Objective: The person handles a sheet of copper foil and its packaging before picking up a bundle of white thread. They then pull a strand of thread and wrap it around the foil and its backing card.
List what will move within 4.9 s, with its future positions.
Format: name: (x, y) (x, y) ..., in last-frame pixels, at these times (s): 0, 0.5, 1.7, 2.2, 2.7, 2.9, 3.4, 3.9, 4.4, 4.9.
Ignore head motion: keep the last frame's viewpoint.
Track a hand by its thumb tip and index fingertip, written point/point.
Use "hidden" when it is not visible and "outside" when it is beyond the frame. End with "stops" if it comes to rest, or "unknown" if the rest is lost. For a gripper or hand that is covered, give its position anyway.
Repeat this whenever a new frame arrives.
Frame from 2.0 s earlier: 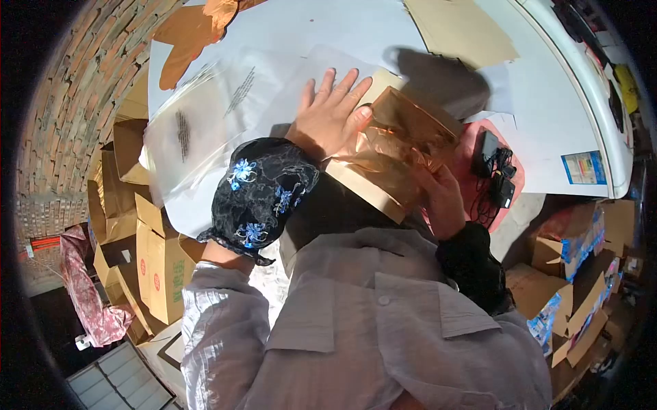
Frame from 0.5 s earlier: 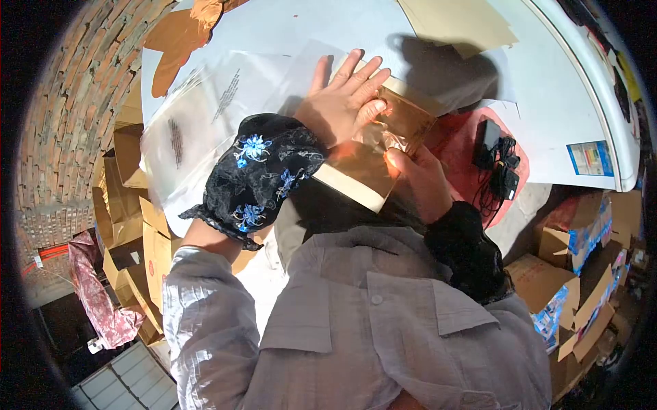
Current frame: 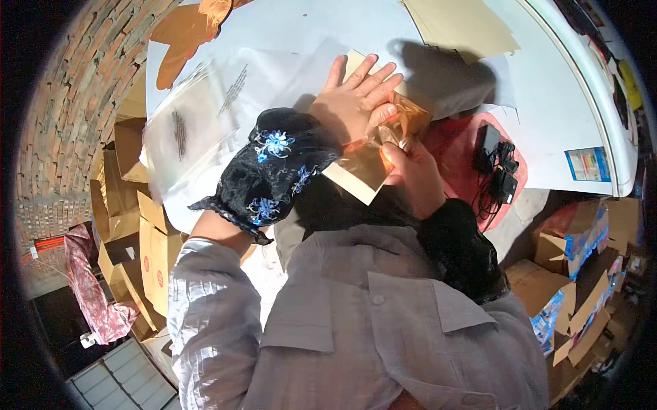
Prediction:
copper foil with backing card in clear bag: (378, 137) (387, 144) (367, 141) (349, 144) (353, 151) stops
left hand: (391, 111)/(398, 77) (393, 102)/(399, 72) (399, 101)/(402, 76) (322, 92)/(327, 96) (314, 103)/(320, 104) (318, 106)/(325, 107) (315, 106)/(323, 108) (294, 97)/(317, 102) (289, 99)/(314, 104) (301, 109)/(319, 104)
right hand: (387, 149)/(381, 143) (400, 152)/(391, 148) (381, 145)/(373, 137) (393, 165)/(387, 157) (397, 166)/(388, 165) (400, 163)/(391, 162) (415, 155)/(397, 156) (415, 158)/(405, 163) (419, 156)/(408, 159) (419, 161)/(406, 158)

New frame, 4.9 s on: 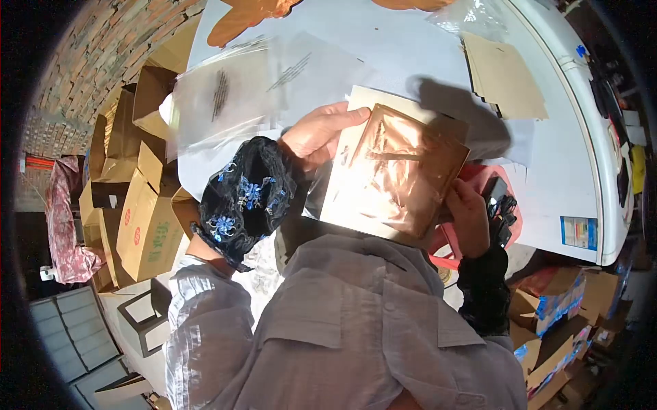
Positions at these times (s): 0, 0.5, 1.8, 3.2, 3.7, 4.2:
copper foil with backing card in clear bag: (394, 167) (384, 181) (380, 151) (371, 164) (372, 169) (367, 165)
left hand: (368, 112)/(379, 114) (358, 111)/(363, 117) (334, 88)/(341, 93) (394, 95)/(384, 97) (403, 114)/(399, 114) (404, 109)/(398, 110)
right hand: (446, 190)/(434, 185) (439, 193)/(425, 189) (425, 151)/(413, 148) (419, 150)/(410, 138) (415, 159)/(410, 142) (414, 162)/(406, 158)

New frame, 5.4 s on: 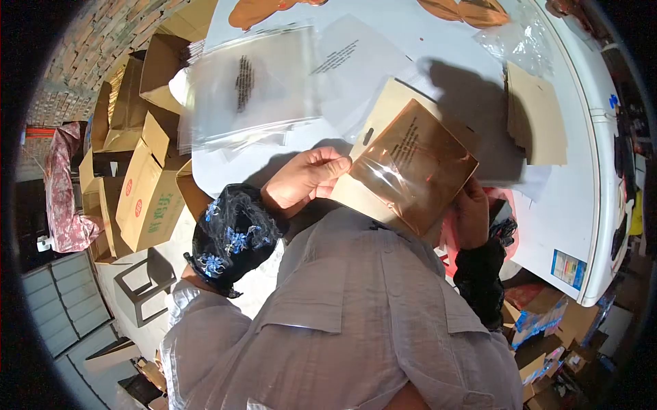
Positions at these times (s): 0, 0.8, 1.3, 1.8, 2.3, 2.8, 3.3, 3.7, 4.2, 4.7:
copper foil with backing card in clear bag: (406, 160) (399, 161) (395, 162) (397, 162) (394, 164) (392, 170) (397, 165) (397, 169) (431, 150) (425, 149)
left hand: (344, 156)/(349, 167) (353, 136)/(347, 143) (351, 118)/(357, 127) (360, 115)/(360, 126) (365, 109)/(368, 116) (374, 103)/(370, 109) (365, 101)/(364, 107) (370, 101)/(375, 101) (388, 158)/(379, 124) (404, 191)/(403, 152)
right hand: (452, 183)/(449, 162) (448, 183)/(443, 167) (444, 187)/(437, 171) (440, 191)/(433, 177) (439, 192)/(434, 179) (437, 194)/(428, 182) (441, 189)/(432, 181) (447, 181)/(435, 172) (447, 194)/(455, 174) (449, 191)/(446, 178)

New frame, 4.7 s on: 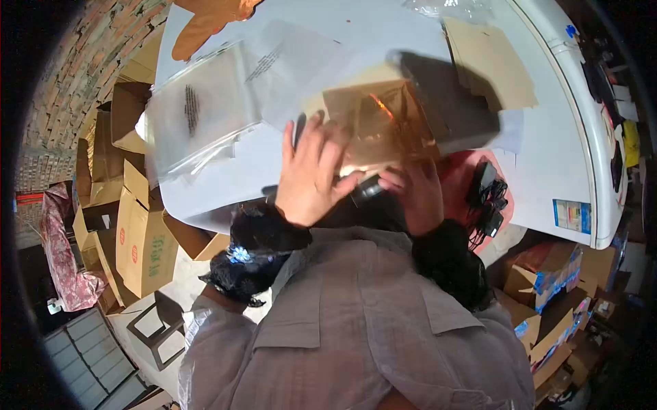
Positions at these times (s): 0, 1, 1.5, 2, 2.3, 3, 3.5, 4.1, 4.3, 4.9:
copper foil with backing card in clear bag: (370, 123) (372, 100) (376, 95) (378, 92) (384, 92) (378, 93) (381, 92) (384, 89) stops
left hand: (357, 172)/(343, 131) (347, 172)/(353, 157) (356, 173)/(352, 143) (368, 169)/(349, 132) (374, 165)/(364, 128) (374, 159)/(361, 123) (375, 160)/(362, 128) (415, 155)/(409, 111) (415, 153)/(407, 107) (411, 153)/(407, 105)
right hand: (408, 161)/(404, 148) (420, 157)/(410, 139) (411, 170)/(421, 132) (413, 163)/(428, 127) (416, 161)/(429, 129) (418, 160)/(425, 129) (417, 159)/(430, 124) (421, 157)/(435, 122) (420, 154)/(441, 118) (432, 148)/(443, 116)

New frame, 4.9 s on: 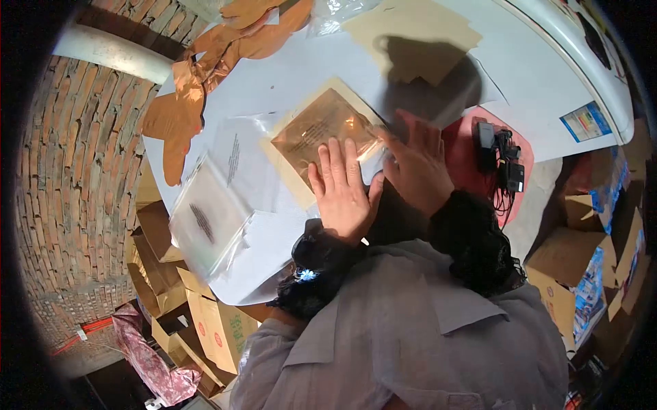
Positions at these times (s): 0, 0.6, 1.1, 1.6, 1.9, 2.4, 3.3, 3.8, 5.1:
left hand: (379, 176)/(347, 140) (360, 168)/(350, 145) (359, 171)/(348, 141) (353, 170)/(352, 136) (355, 171)/(348, 135) (354, 169)/(358, 134) (354, 172)/(364, 137) (360, 176)/(370, 139) (358, 170)/(357, 153)
right hand: (392, 162)/(383, 128) (389, 167)/(382, 144) (375, 147)/(359, 154) (374, 137)/(361, 162) (378, 134)/(355, 150) (374, 129)/(362, 162) (372, 149)/(362, 169) (387, 162)/(380, 173) (388, 165)/(378, 153)

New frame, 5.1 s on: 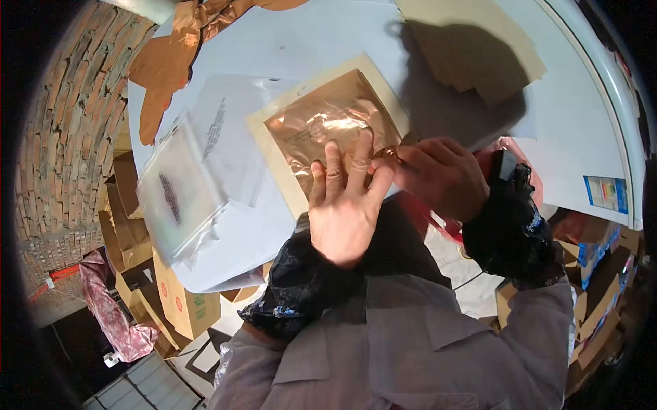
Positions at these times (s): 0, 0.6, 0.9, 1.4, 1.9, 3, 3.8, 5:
bundle of white thread: hidden hidden hidden (147, 206) (147, 206) (147, 206) (147, 206) (78, 285)
left hand: (370, 183)/(375, 162) (362, 199)/(364, 173) (349, 213)/(357, 182) (365, 222)/(358, 189) (359, 231)/(345, 206) (303, 264)/(282, 252) (181, 208)/(169, 214) (41, 286)/(44, 280)
right hand: (408, 187)/(402, 171) (405, 192)/(396, 168) (400, 191)/(391, 164) (398, 193)/(391, 166) (399, 190)/(395, 172) (424, 186)/(420, 179) (223, 246)/(208, 245) (221, 255)/(209, 260)

